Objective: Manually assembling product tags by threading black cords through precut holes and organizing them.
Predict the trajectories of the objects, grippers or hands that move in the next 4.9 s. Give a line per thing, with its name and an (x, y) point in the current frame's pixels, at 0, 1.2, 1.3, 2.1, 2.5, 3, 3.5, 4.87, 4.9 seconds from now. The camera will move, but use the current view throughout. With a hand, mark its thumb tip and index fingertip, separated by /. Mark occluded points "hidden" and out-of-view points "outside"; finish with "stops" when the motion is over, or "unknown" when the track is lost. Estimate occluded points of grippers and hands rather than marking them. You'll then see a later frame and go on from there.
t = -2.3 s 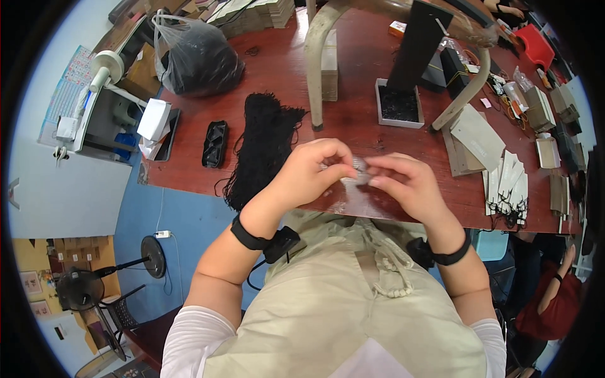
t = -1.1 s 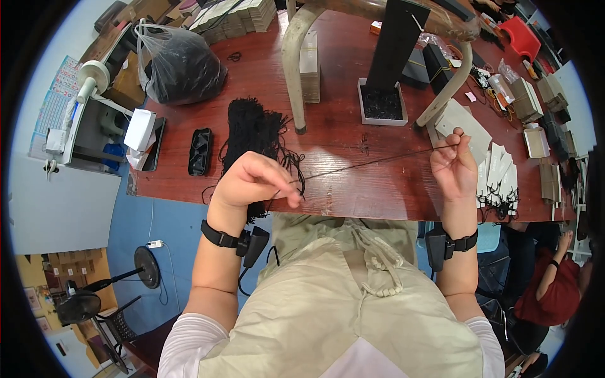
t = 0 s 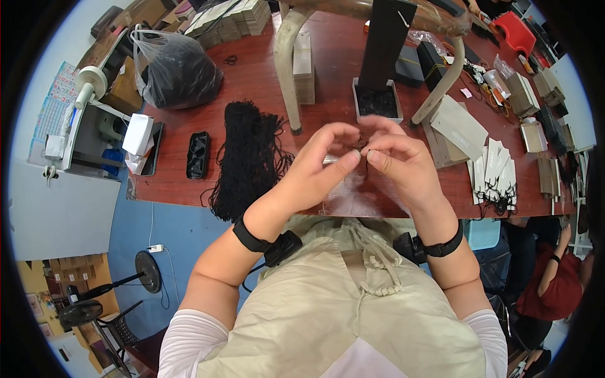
black cord: (362, 153) (331, 156) (337, 148) (344, 153) (350, 154) (351, 146) (350, 153) (355, 149) (355, 149)
left hand: (355, 159)/(359, 147) (335, 147)/(336, 149) (336, 147)/(337, 149) (342, 151)/(341, 152) (342, 153)/(343, 153) (342, 149)/(344, 151) (344, 154)/(345, 155) stops
right hand: (370, 156)/(364, 149) (368, 143)/(371, 138) (370, 139)/(371, 134) (373, 143)/(371, 141) (364, 149)/(361, 147) (357, 156)/(352, 143) (355, 154)/(347, 146) (359, 158)/(361, 155) (359, 156)/(361, 155)

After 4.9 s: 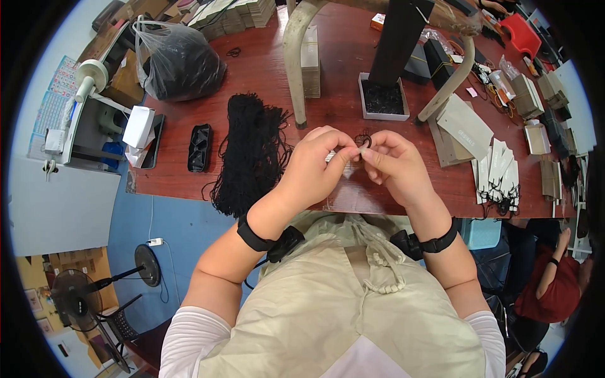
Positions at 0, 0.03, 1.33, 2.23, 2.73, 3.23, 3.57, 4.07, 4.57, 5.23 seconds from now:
black cord: (362, 145) (362, 145) (375, 141) (357, 166) (360, 161) (361, 167) (364, 162) (367, 170) (362, 193) (355, 191)
left hand: (352, 154)/(351, 150) (352, 153)/(350, 149) (359, 154)/(361, 148) (350, 160)/(352, 157) (349, 167)/(351, 165) (347, 172)/(351, 171) (359, 160)/(357, 172) (360, 180)/(349, 187) (344, 202)/(333, 201) (354, 198)/(356, 180)
right hand: (366, 153)/(367, 151) (366, 152)/(367, 150) (374, 149)/(382, 149) (381, 152)/(375, 132) (371, 162)/(370, 162) (376, 166)/(373, 166) (375, 163)/(372, 163) (377, 166)/(377, 166) (383, 187)/(384, 183) (367, 190)/(368, 186)

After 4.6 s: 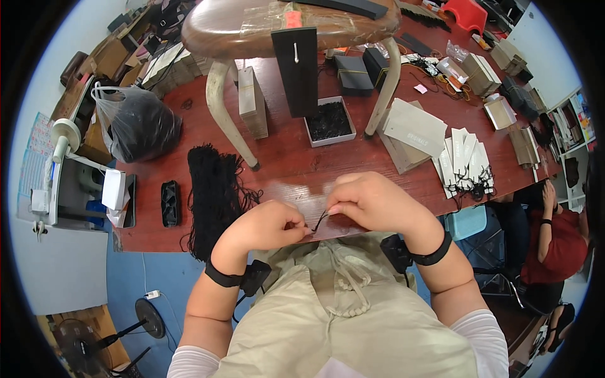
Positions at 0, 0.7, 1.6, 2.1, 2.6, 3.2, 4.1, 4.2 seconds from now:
black cord: (320, 221) (310, 222) (291, 187) (293, 181) (296, 80) (292, 81) (279, 100) (282, 101)
grey paper tag: (420, 119) (420, 119) (416, 118) (337, 101) (318, 107) (316, 97) (313, 82) (313, 85)
left hand: (306, 233)/(295, 234) (312, 228)/(309, 211) (291, 194)/(297, 211) (291, 190)/(296, 207) (285, 112)/(307, 139) (269, 105)/(302, 138) (289, 116)/(280, 100) (289, 117)/(286, 97)
right hand: (337, 212)/(337, 208) (321, 219)/(322, 214) (402, 141)/(414, 118) (340, 102)/(339, 77) (319, 114)/(325, 97) (320, 104)/(326, 96) (303, 94)/(317, 80) (308, 98)/(312, 84)

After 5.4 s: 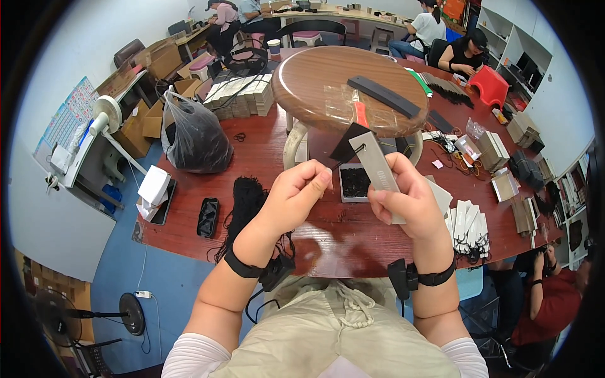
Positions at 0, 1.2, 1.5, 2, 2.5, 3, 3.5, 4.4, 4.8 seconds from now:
black cord: (342, 161) (344, 201) (346, 215) (344, 221) (344, 218) (353, 236) (351, 237) (462, 248) (444, 249)
grey paper tag: (377, 175) (327, 202) (330, 229) (328, 234) (336, 236) (342, 244) (347, 240) (471, 228) (466, 224)
left hand: (330, 177)/(327, 187) (312, 209)/(309, 205) (317, 220)/(321, 218) (329, 221)/(331, 210) (342, 246)/(344, 227) (342, 256)/(345, 233) (343, 249)/(349, 230) (297, 248)/(292, 242) (295, 253)/(293, 247)
right hand: (376, 190)/(379, 181) (400, 175)/(375, 165) (401, 199)/(379, 193) (342, 222)/(334, 216) (346, 216)/(341, 217) (367, 219)/(364, 223) (361, 236)/(367, 250) (472, 223)/(475, 222) (344, 247)/(345, 243)

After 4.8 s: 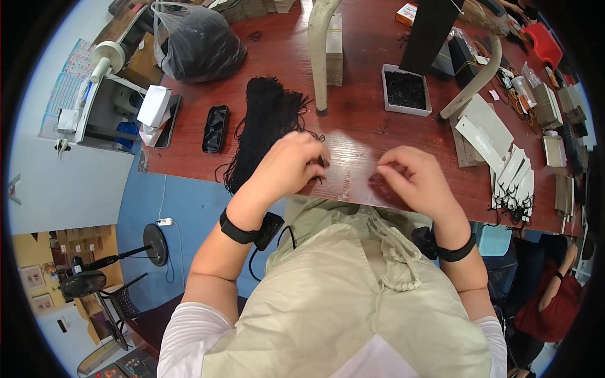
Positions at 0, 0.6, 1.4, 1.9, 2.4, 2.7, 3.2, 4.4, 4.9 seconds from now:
black cord: (320, 167) (363, 155) (393, 159) (358, 155) (342, 169) (334, 174) (339, 179) (330, 162) (289, 106)
left hand: (322, 172)/(320, 164) (363, 148)/(361, 142) (391, 157)/(371, 142) (354, 160)/(334, 151) (335, 183)/(316, 172) (320, 201)/(300, 192) (334, 208)/(315, 200) (329, 172)/(313, 166) (280, 93)/(273, 94)
right hand: (388, 170)/(390, 164) (374, 160)/(370, 141) (407, 165)/(402, 143) (414, 208)/(418, 202) (349, 213)/(342, 206) (342, 193)/(337, 188) (377, 211)/(376, 200) (336, 180)/(330, 156) (287, 101)/(284, 98)

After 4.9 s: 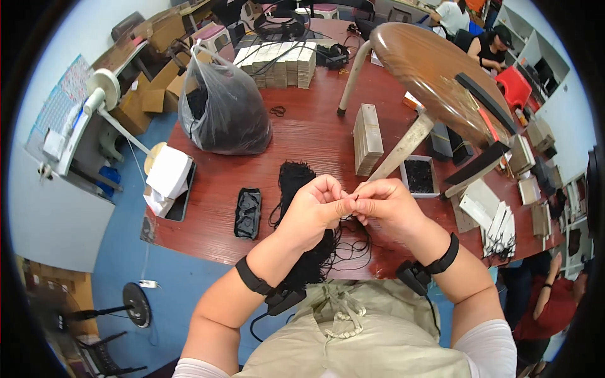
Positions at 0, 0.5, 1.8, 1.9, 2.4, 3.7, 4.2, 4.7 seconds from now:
black cord: (356, 210) (396, 221) (437, 232) (434, 233) (420, 230) (415, 217) (401, 234) (409, 228)
small black safety pin: hidden hidden hidden hidden hidden hidden (407, 218) (421, 224)
left hand: (351, 199)/(337, 196) (329, 245)/(331, 248) (433, 240)/(430, 241) (429, 240)/(427, 241) (420, 239)/(420, 231) (413, 224)/(412, 222) (404, 226)/(404, 224) (409, 230)/(410, 225)
right hand: (355, 205)/(348, 201) (443, 208)/(439, 205) (445, 221)/(431, 224) (442, 221)/(428, 224) (426, 223)/(417, 218) (421, 214)/(416, 212) (413, 219)/(413, 215) (433, 219)/(429, 216)

